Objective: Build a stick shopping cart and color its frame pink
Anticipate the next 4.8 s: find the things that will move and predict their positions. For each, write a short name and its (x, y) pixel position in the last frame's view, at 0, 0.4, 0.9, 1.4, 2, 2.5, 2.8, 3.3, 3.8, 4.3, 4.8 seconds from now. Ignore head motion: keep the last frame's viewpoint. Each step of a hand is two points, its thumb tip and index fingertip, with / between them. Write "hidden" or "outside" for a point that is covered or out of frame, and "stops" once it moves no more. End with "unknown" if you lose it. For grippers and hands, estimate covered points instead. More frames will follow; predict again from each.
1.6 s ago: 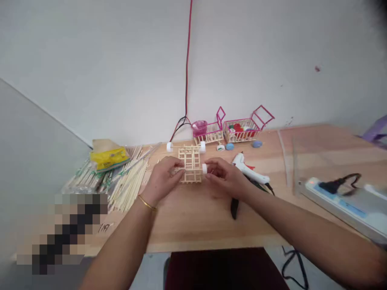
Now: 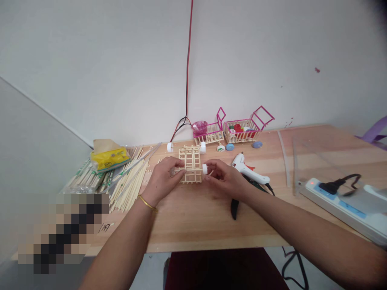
left hand: (182, 170)/(183, 166) (183, 170)/(184, 166) (183, 168)/(184, 164) (184, 168)/(184, 164) (183, 168)/(182, 162) (184, 169)/(183, 165) (186, 170)/(185, 168) (187, 170)/(186, 168) (190, 173)/(187, 167) (187, 168)/(185, 167) (187, 170)/(184, 169)
right hand: (205, 178)/(204, 166) (205, 180)/(203, 167) (205, 179)/(203, 167) (204, 181)/(201, 166) (203, 181)/(200, 165) (204, 177)/(201, 166) (204, 177)/(204, 168) (205, 177)/(205, 170) (206, 173)/(208, 174) stops

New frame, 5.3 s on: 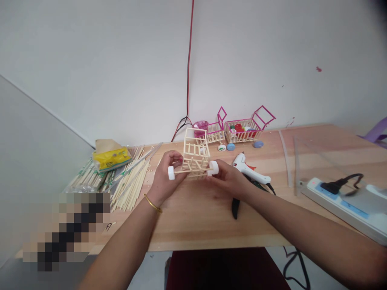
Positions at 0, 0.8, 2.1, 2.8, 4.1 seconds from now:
stick chassis with white wheels: (193, 169) (202, 180) (200, 190) (200, 191) (198, 193)
left hand: (188, 170)/(181, 157) (195, 175)/(196, 159) (187, 168)/(188, 154) (185, 164)/(185, 153) (189, 168)/(190, 155)

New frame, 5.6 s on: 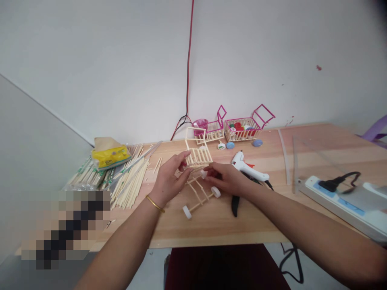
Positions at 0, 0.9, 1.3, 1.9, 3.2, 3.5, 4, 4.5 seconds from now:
unpainted stick cart basket with handle: (197, 154) (199, 154) (199, 154) (199, 154) (197, 155) (198, 158) (203, 161) (205, 157)
left hand: (191, 168)/(192, 151) (191, 169)/(192, 154) (191, 169)/(193, 155) (191, 169)/(193, 155) (189, 167)/(192, 160) (192, 170)/(197, 166) (175, 160)/(175, 158) (189, 186)/(193, 181)
right hand: (207, 179)/(205, 174) (207, 178)/(204, 173) (207, 178)/(205, 174) (207, 178)/(205, 174) (208, 172)/(208, 166) (212, 165)/(209, 163) (215, 171)/(215, 168) (218, 166)/(219, 162)

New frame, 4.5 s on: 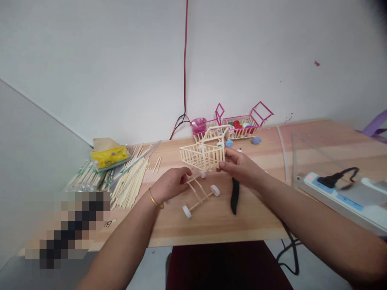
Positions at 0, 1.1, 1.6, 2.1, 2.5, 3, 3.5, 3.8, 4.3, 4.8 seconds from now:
unpainted stick cart basket with handle: (204, 155) (198, 160) (194, 165) (193, 165) (193, 167) (193, 166) (192, 170) stops
stick chassis with white wheels: (197, 190) (194, 178) (195, 178) (194, 178) (194, 179) stops
left hand: (188, 185)/(192, 180) (186, 164)/(185, 162) (184, 170)/(184, 163) (185, 177)/(182, 160) (182, 176)/(178, 164) (183, 179)/(180, 164) (180, 178)/(178, 166) (181, 178)/(179, 167) (182, 179)/(180, 166) (181, 178)/(178, 168)
right hand: (217, 164)/(217, 161) (216, 164)/(212, 159) (210, 169)/(210, 163) (210, 168)/(209, 163) (211, 170)/(209, 165) (210, 170)/(208, 164) (210, 173)/(208, 167) stops

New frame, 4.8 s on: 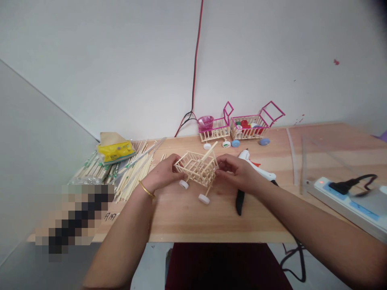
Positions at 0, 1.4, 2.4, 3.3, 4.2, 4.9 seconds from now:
unpainted stick cart basket with handle: (198, 168) (197, 161) (197, 157) stops
stick chassis with white wheels: (200, 180) (204, 171) (204, 168) stops
left hand: (186, 176)/(183, 166) (190, 188)/(194, 163) (190, 171)/(183, 148) (197, 175)/(188, 153) (192, 174)/(188, 151) (193, 176)/(188, 150)
right hand: (215, 172)/(213, 166) (218, 169)/(218, 153) (219, 180)/(215, 179) (221, 177)/(218, 176) stops

